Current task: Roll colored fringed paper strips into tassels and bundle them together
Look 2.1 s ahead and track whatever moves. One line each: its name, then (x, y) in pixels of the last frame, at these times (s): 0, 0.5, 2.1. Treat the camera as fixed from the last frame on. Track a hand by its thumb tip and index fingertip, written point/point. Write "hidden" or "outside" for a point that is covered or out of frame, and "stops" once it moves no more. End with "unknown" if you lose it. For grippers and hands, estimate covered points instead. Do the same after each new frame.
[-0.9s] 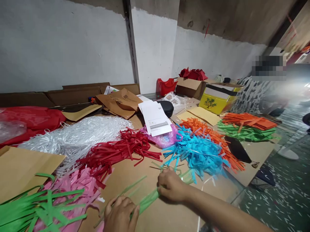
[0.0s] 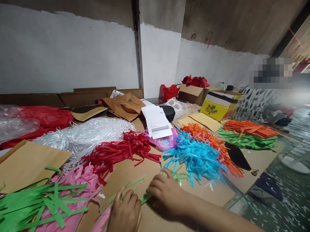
left hand: (140, 204)/(140, 204) (134, 202)/(135, 208) (135, 206)/(134, 214)
right hand: (152, 200)/(150, 192) (157, 192)/(161, 190) (158, 193)/(160, 193)

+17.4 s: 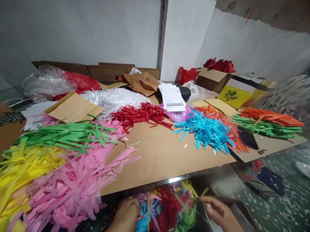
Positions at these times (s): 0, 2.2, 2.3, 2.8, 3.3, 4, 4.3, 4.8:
multicolored tassel bundle: (167, 208) (195, 201) (194, 201) (196, 200) (210, 197) (203, 190) (198, 189) (202, 187)
right hand: (205, 204)/(199, 201) outside outside (234, 231)/outside (249, 214)/(244, 220) (211, 200)/(209, 201) (205, 187)/(202, 191) unknown

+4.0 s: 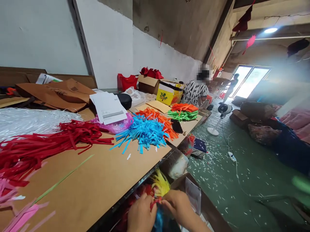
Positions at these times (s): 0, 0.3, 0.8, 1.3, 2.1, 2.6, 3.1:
multicolored tassel bundle: (156, 197) (152, 200) (157, 193) (147, 206) (154, 198) (149, 202) (153, 196)
left hand: (151, 204)/(152, 206) (148, 206)/(149, 211) (139, 221)/(142, 205) (135, 217)/(138, 207) (135, 199)/(134, 195) (152, 220)/(157, 231) unknown
right hand: (163, 203)/(162, 205) (156, 194)/(156, 199) unknown

